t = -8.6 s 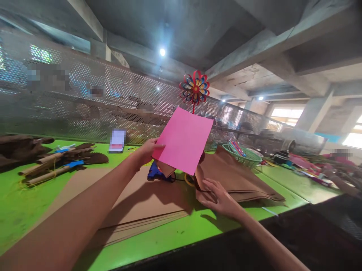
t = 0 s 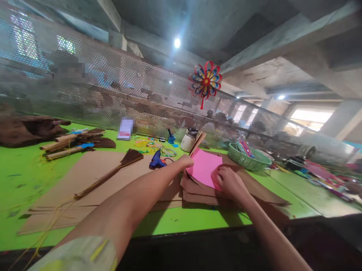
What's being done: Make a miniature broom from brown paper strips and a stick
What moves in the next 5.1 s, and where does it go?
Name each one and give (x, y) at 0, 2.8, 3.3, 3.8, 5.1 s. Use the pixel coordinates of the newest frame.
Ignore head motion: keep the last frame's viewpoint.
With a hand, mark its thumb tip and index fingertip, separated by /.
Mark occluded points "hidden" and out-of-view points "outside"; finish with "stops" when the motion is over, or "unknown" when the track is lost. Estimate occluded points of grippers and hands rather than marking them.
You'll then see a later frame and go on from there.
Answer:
pink paper sheet: (205, 167) (216, 180) stops
brown paper strip: (266, 207) (211, 202) (200, 144) (128, 184) (95, 189)
left hand: (195, 164)/(190, 159) (214, 168)/(211, 163) (176, 171)/(183, 162) (132, 148)/(135, 151) (120, 146)/(126, 148)
right hand: (218, 176)/(218, 182) (240, 244)/(220, 233) (179, 162)/(172, 154) (116, 168)/(116, 166) (109, 200)/(104, 209)

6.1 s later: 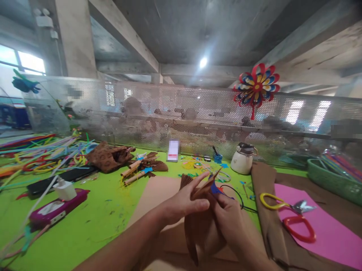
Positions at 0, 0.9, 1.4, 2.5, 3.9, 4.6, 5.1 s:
brown paper strip: (204, 218) (202, 209) (202, 211) (199, 220) (196, 225) (190, 236) (189, 237)
left hand: (208, 205)/(211, 174) (200, 181)/(209, 183) (200, 183)/(211, 188) (195, 177)/(199, 178) (197, 188)/(195, 192) unknown
right hand: (207, 195)/(205, 206) (209, 195)/(210, 209) (208, 195)/(208, 210) (200, 205)/(195, 210) outside/(189, 251) outside outside

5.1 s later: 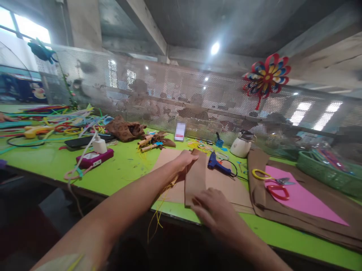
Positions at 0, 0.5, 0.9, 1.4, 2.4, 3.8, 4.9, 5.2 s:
brown paper strip: (196, 178) (194, 193) (195, 197) (206, 203) (204, 195) (204, 188) (205, 189) (204, 187)
right hand: (195, 206)/(193, 201) (206, 155)/(208, 159) (202, 170)/(202, 173) (202, 170)/(202, 173) (202, 168)/(201, 168) (214, 237)/(203, 219) (214, 222)/(214, 225) (212, 219)/(210, 221)

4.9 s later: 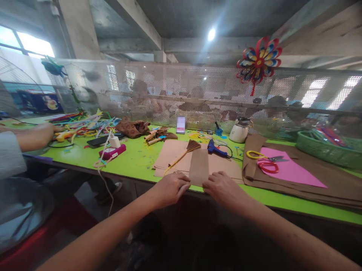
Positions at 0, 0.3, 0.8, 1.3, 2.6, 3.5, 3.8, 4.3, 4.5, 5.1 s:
brown paper strip: (199, 166) (199, 165) (204, 179) (206, 172) (205, 166) (201, 169) (202, 171) (204, 167) (204, 170) (202, 170)
left hand: (190, 187)/(192, 190) (192, 186)/(192, 184) (197, 194)/(207, 196) (202, 168)/(199, 176) (205, 156)/(206, 153) (200, 157)/(198, 159) (199, 157)/(198, 158) (202, 157)/(200, 157) (203, 161)/(203, 161) (203, 162)/(202, 161)
right hand: (207, 189)/(208, 191) (206, 187)/(205, 189) (218, 205)/(209, 190) (213, 177)/(215, 183) (214, 173)/(213, 178) (211, 173)/(211, 182) (212, 170)/(213, 164) (205, 165)/(207, 169) (208, 165)/(211, 157) (203, 180)/(198, 174)

